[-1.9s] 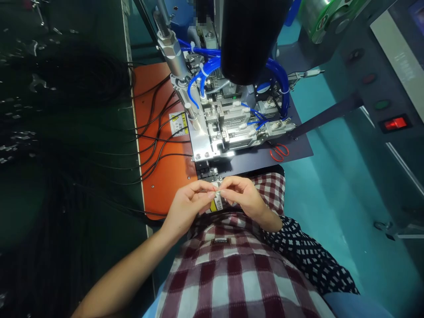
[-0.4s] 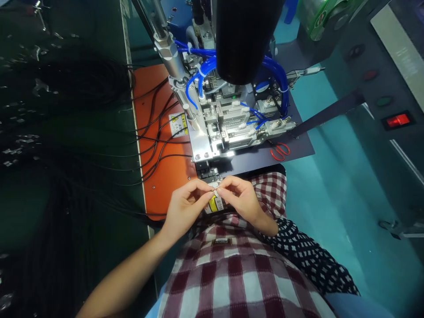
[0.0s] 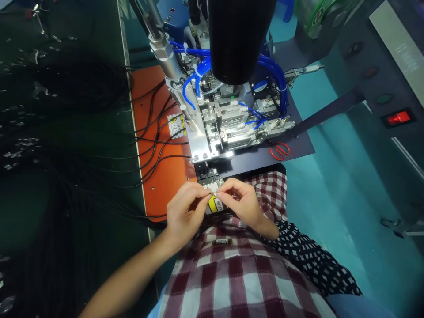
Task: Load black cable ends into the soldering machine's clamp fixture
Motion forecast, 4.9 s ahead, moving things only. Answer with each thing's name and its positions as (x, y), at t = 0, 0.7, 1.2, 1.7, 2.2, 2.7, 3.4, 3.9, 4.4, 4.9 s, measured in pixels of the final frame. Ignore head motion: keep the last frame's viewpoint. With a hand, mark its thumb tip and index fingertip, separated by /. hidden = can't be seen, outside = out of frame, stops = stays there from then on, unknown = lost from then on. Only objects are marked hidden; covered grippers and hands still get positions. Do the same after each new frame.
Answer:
left hand: (208, 196)/(211, 197) (207, 199)/(215, 196) (211, 195)/(212, 196) (211, 194)/(213, 195) (212, 192)/(213, 193) (215, 196)/(213, 200) (216, 198)/(214, 200) (217, 199)/(217, 201) (213, 196)/(212, 196) (210, 191)/(207, 192)
right hand: (217, 193)/(219, 196) (218, 192)/(220, 193) (216, 192)/(218, 193) (224, 186)/(224, 191) (213, 198)/(217, 192) (219, 191)/(218, 196) (222, 192)/(221, 194) (221, 195)/(223, 199) (219, 193)/(223, 197) (216, 190)/(218, 199)

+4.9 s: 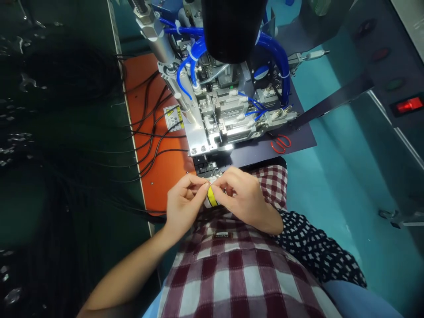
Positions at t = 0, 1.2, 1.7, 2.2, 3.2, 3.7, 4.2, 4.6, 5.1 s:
left hand: (209, 184)/(207, 185) (213, 185)/(214, 184) (208, 180)/(206, 186) (213, 183)/(213, 184) (209, 180)/(208, 182) (211, 180)/(209, 184) (213, 184)/(211, 188) (216, 193)/(214, 197) (210, 186)/(209, 189)
right hand: (215, 183)/(218, 192) (214, 192)/(216, 197) (214, 190)/(216, 195) (215, 190)/(216, 194) (215, 181)/(216, 186) (213, 181)/(216, 184) (214, 185)/(219, 189) (218, 189)/(220, 194) (216, 182)/(218, 187)

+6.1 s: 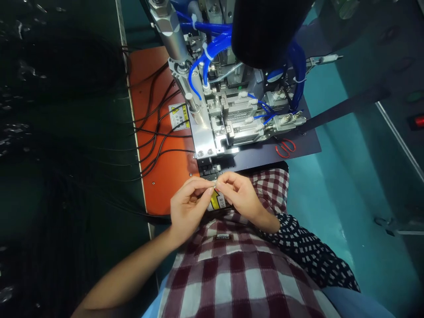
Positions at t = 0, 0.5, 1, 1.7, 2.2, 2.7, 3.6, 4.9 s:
thin black cable: (157, 216) (159, 213) (156, 205) stops
left hand: (214, 191)/(215, 187) (213, 181)/(212, 182) (205, 173)/(212, 169) (205, 175)/(216, 168) (206, 175)/(216, 168) (207, 175)/(216, 169) (207, 175)/(215, 168) (202, 174)/(209, 170)
right hand: (215, 184)/(218, 189) (222, 177)/(223, 183) (222, 166)/(223, 169) (221, 165)/(223, 170) (222, 165)/(223, 170) (221, 164)/(223, 171) (221, 165)/(224, 170) (221, 164)/(220, 167)

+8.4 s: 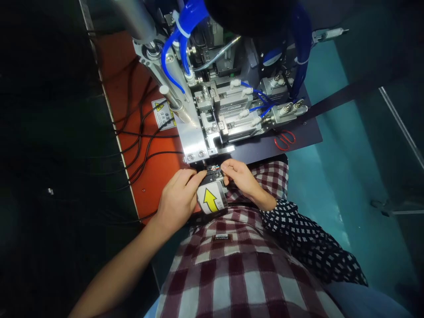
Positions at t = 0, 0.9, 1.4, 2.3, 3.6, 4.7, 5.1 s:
thin black cable: (147, 216) (148, 217) (150, 218) (171, 182) hidden (153, 169) (153, 169)
thin black cable: hidden hidden hidden hidden (101, 219) (166, 208) (144, 216)
left hand: (196, 181)/(205, 172) (200, 181)/(210, 169) (197, 180)/(210, 169) (171, 202)/(164, 180) (119, 233)/(139, 229) (151, 215)/(152, 202) (200, 208)/(202, 206)
right hand: (219, 161)/(222, 168) (215, 162)/(218, 167) (217, 163)/(220, 168) (216, 163)/(218, 167) (243, 164)/(245, 171) (231, 200)/(226, 190) (238, 187)/(232, 183)

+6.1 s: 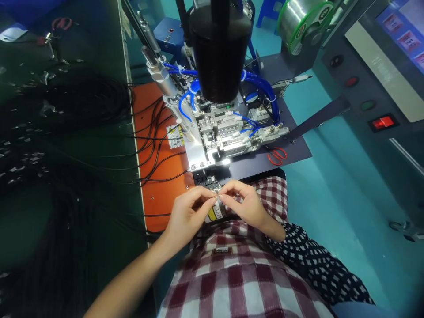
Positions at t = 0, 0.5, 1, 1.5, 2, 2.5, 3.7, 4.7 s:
left hand: (215, 199)/(215, 201) (214, 201)/(214, 203) (212, 197)/(216, 187) (213, 198)/(213, 188) (212, 196)/(212, 194) (211, 193)/(207, 197) (213, 199)/(207, 200) (210, 194)/(208, 197)
right hand: (220, 196)/(221, 196) (219, 196)/(220, 198) (220, 191)/(218, 192) (215, 196)/(217, 203) (215, 197)/(216, 203) (216, 194)/(216, 197) (214, 195)/(216, 198) (213, 199)/(215, 202)

